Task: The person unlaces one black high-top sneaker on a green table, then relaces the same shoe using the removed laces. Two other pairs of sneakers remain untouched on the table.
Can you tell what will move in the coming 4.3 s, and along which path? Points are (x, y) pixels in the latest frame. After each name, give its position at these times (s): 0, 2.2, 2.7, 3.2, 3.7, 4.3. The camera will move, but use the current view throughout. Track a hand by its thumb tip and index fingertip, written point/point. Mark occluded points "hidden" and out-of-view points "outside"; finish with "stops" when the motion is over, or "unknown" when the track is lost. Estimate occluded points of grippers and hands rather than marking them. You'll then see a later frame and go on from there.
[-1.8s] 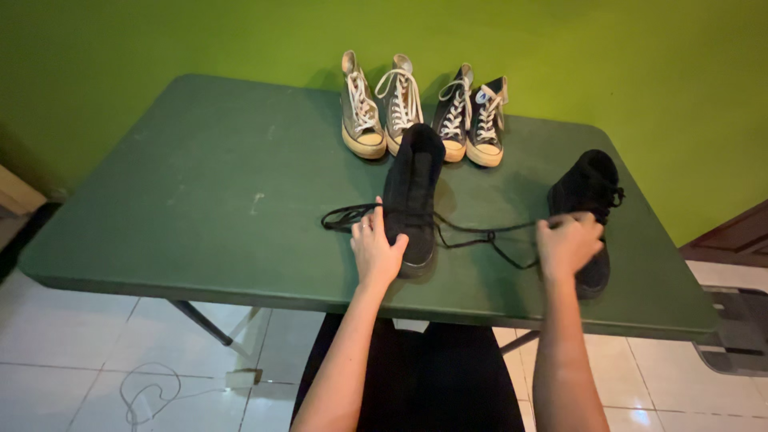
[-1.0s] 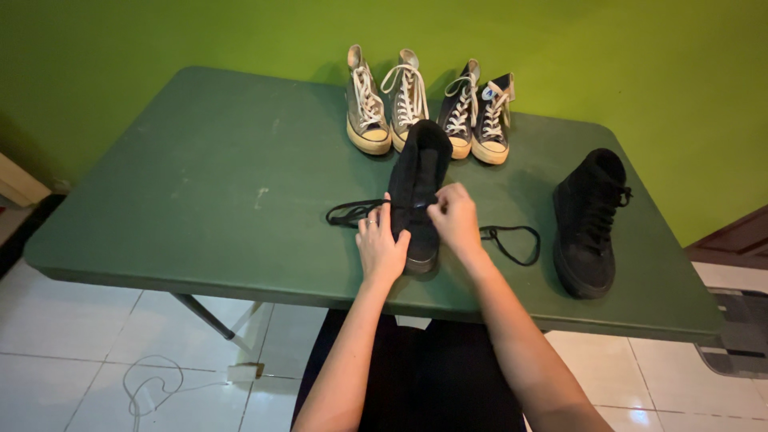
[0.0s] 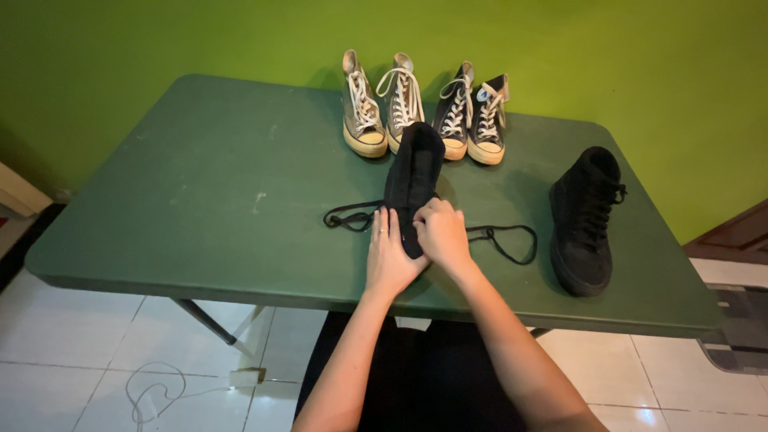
black shoelace: (475, 232) (542, 339) (452, 281) (461, 257) (495, 280) (478, 301)
left hand: (432, 252)/(389, 211) (420, 245)/(390, 212) (411, 222)/(395, 223) (374, 207)/(372, 211) (331, 202)/(329, 206) (393, 219)/(389, 209)
right hand: (416, 225)/(417, 222) (744, 279)/(721, 271) (432, 229)/(444, 230) (469, 211)/(462, 214) (539, 212)/(531, 214) (459, 220)/(465, 213)

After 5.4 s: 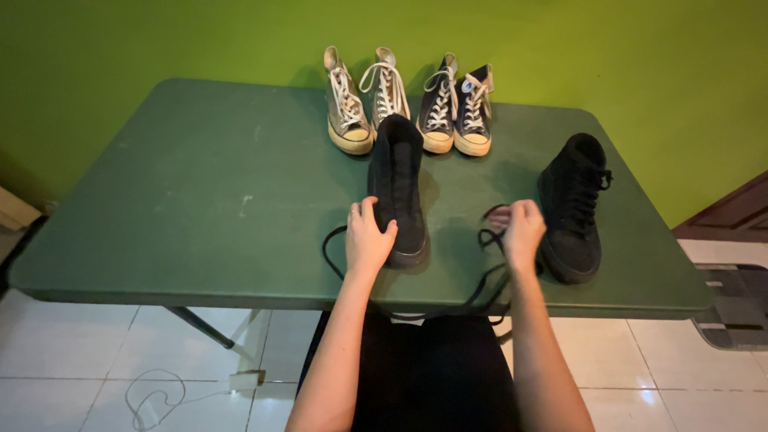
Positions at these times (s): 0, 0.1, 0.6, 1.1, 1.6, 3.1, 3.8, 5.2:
black shoelace: (486, 276) (488, 274) (486, 286) (484, 291) (465, 298) (455, 280) (477, 221) (396, 203)
left hand: (394, 223)/(374, 200) (392, 223)/(374, 202) (414, 240)/(404, 239) (456, 259)/(447, 257) (440, 234)/(445, 236) (444, 236)/(437, 222) (398, 260)/(391, 248) (297, 176)/(299, 183)
right hand: (514, 204)/(505, 207) (519, 205)/(513, 207) (500, 261)/(502, 253) (496, 260)/(501, 251) (454, 257)/(456, 250) (452, 249)/(442, 231) (611, 183)/(609, 182) (466, 227)/(462, 220)

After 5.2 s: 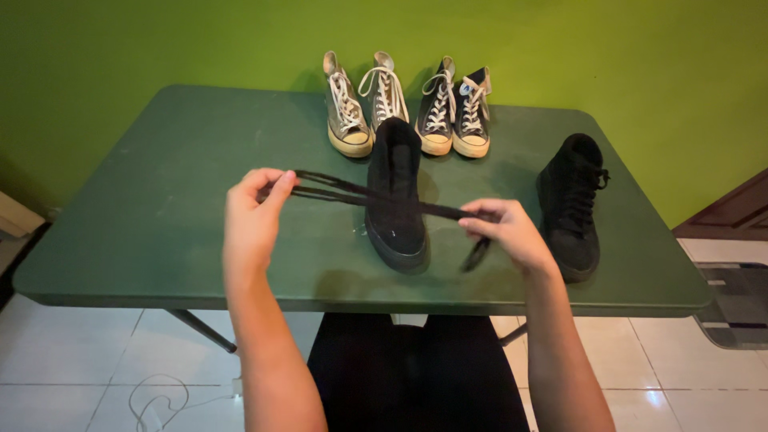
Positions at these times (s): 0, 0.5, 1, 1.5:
black shoelace: (390, 202) (382, 211) (361, 217) (362, 216)
left hand: (292, 176)/(294, 184) (298, 201)/(288, 207) (393, 233)/(362, 221) (393, 238)/(357, 215)
right hand: (461, 224)/(457, 218) (450, 212)/(447, 196) (428, 218)/(432, 202) (410, 223)/(414, 208)

